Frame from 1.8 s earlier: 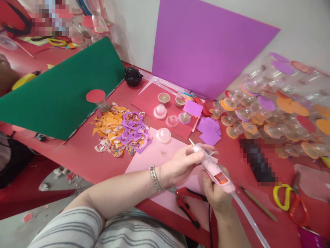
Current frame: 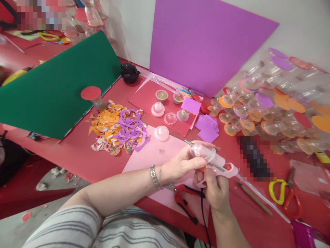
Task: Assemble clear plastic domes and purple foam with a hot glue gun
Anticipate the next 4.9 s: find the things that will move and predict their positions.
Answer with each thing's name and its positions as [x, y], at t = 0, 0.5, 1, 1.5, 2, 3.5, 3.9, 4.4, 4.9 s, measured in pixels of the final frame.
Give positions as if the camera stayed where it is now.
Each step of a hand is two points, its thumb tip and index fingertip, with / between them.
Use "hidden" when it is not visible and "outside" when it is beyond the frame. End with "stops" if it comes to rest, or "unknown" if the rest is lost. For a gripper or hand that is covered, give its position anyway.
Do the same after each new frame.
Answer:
pink hot glue gun: [217, 163] [214, 159] [216, 158] [230, 157] [228, 159] [229, 159] [226, 158] [224, 158] [222, 157]
clear plastic dome: [204, 152] [202, 149] [196, 142] [186, 132] [187, 134] [157, 104] [157, 108] stops
left hand: [208, 161]/[217, 148] [206, 156]/[208, 142] [204, 150]/[203, 137] [200, 143]/[190, 121] [194, 141]/[193, 125] [157, 108]/[157, 98] [156, 112]/[158, 103] [165, 133]/[164, 119] [160, 132]/[163, 125]
right hand: [204, 168]/[199, 183] [204, 165]/[202, 183] [211, 163]/[207, 180] [226, 162]/[216, 170] [222, 165]/[214, 177] [223, 164]/[214, 178] [220, 165]/[212, 178] [217, 164]/[210, 177] [217, 164]/[209, 175]

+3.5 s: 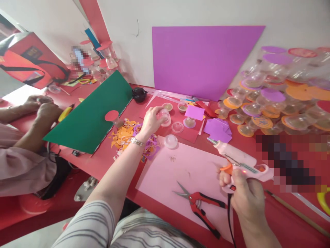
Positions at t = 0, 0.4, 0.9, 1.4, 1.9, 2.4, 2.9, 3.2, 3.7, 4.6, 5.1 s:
pink hot glue gun: [241, 161] [237, 160] [235, 161] [233, 160] [231, 159] [239, 155] [241, 160] [256, 176] [242, 184] [230, 189] [226, 186]
clear plastic dome: [171, 141] [171, 141] [171, 141] [170, 139] [170, 138] [176, 143] [191, 162] [192, 163] [193, 163] [195, 165] [194, 165]
left hand: [164, 119]/[164, 110] [165, 122]/[165, 114] [173, 140]/[171, 128] [169, 140]/[171, 134] [170, 138]/[170, 130] [182, 149]/[180, 136] [195, 168]/[197, 156] [193, 167]/[196, 157] [191, 169]/[195, 161] stops
right hand: [234, 167]/[229, 183] [230, 168]/[227, 183] [228, 167]/[225, 182] [227, 167]/[223, 181] [225, 166]/[220, 179] [235, 163]/[226, 178] [238, 172]/[234, 185] [251, 191]/[247, 204] [236, 195]/[239, 219] [218, 196]/[232, 218] [215, 194]/[231, 215]

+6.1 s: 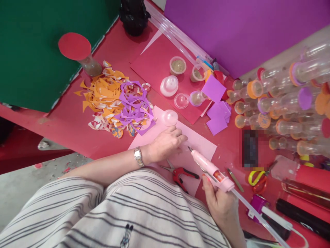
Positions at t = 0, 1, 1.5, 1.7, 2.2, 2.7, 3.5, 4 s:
pink hot glue gun: [211, 171] [212, 167] [213, 167] [213, 166] [213, 165] [212, 164] stops
right hand: [202, 178]/[204, 185] [206, 177]/[209, 179] [206, 176]/[209, 180] [207, 177]/[211, 181] [208, 175]/[213, 179] [207, 176]/[213, 178] [206, 175]/[214, 178] [207, 173]/[215, 178]

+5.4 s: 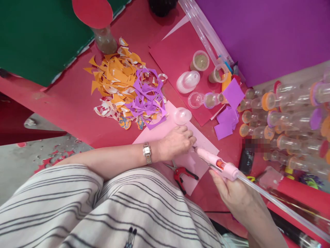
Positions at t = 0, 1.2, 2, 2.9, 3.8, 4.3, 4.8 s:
pink hot glue gun: [216, 163] [213, 162] [227, 176] [273, 200] [264, 187] [236, 175] [236, 173]
clear plastic dome: [193, 147] [193, 147] [195, 149] [197, 139] [239, 139] [221, 147] [232, 153]
left hand: [192, 146]/[187, 146] [191, 144]/[188, 146] [193, 161]/[201, 147] [197, 145]/[205, 136] [250, 136]/[237, 130] [226, 149]/[222, 136] [236, 166]/[233, 144]
right hand: [212, 172]/[217, 177] [210, 169]/[215, 175] [226, 186]/[212, 197] [259, 204]/[240, 208] [259, 192]/[239, 200] [227, 183]/[212, 182] [228, 181]/[211, 186]

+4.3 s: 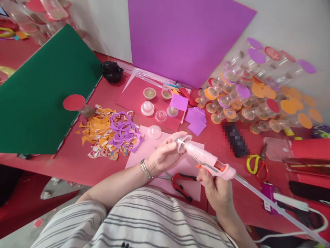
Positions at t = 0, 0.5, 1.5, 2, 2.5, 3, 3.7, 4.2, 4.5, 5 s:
pink hot glue gun: [208, 160] [208, 159] [205, 156] [204, 157] [204, 154] [203, 163] [198, 155] [201, 156] [200, 154] [200, 151]
clear plastic dome: [183, 143] [184, 144] [188, 149] [189, 150] [188, 146] [183, 147] [188, 148] [184, 144] stops
left hand: [180, 143]/[185, 135] [184, 153]/[187, 138] [192, 161]/[193, 144] [192, 161]/[194, 144] [188, 157]/[194, 140] [178, 150]/[194, 144] [187, 156]/[193, 141] [177, 147]/[194, 142] [183, 152]/[195, 139] [181, 151]/[192, 139]
right hand: [199, 170]/[199, 176] [201, 167]/[199, 180] [199, 162]/[201, 179] [198, 160]/[198, 177] [198, 160]/[199, 175] [191, 166]/[195, 164] [195, 158]/[194, 176] [190, 161]/[194, 163] [192, 161]/[191, 173] [194, 159]/[193, 171]

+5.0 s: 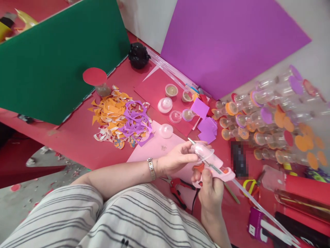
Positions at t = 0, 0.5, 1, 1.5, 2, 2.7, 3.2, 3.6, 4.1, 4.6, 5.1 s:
pink hot glue gun: [212, 163] [210, 164] [211, 164] [210, 164] [227, 172] [231, 176] [235, 179] [223, 174] [217, 173] [215, 170] [214, 172]
clear plastic dome: [203, 152] [200, 153] [202, 153] [200, 152] [196, 142] [193, 145] [187, 122] [165, 101] [165, 103] stops
left hand: [202, 159]/[209, 148] [201, 160]/[211, 150] [206, 163]/[210, 149] [204, 161]/[206, 148] [202, 155]/[201, 135] [206, 160]/[203, 138] [195, 134]/[192, 113] [166, 106]/[168, 94] [165, 108]/[167, 97] [171, 131]/[172, 116] [167, 130]/[168, 120]
right hand: [205, 169]/[198, 180] [201, 170]/[196, 182] [203, 168]/[199, 183] [205, 169]/[198, 182] [221, 177]/[213, 194] [223, 182]/[216, 200] [227, 183]/[220, 198] [216, 182]/[209, 196] [212, 181]/[206, 195] [210, 179]/[204, 191] [210, 178]/[203, 191]

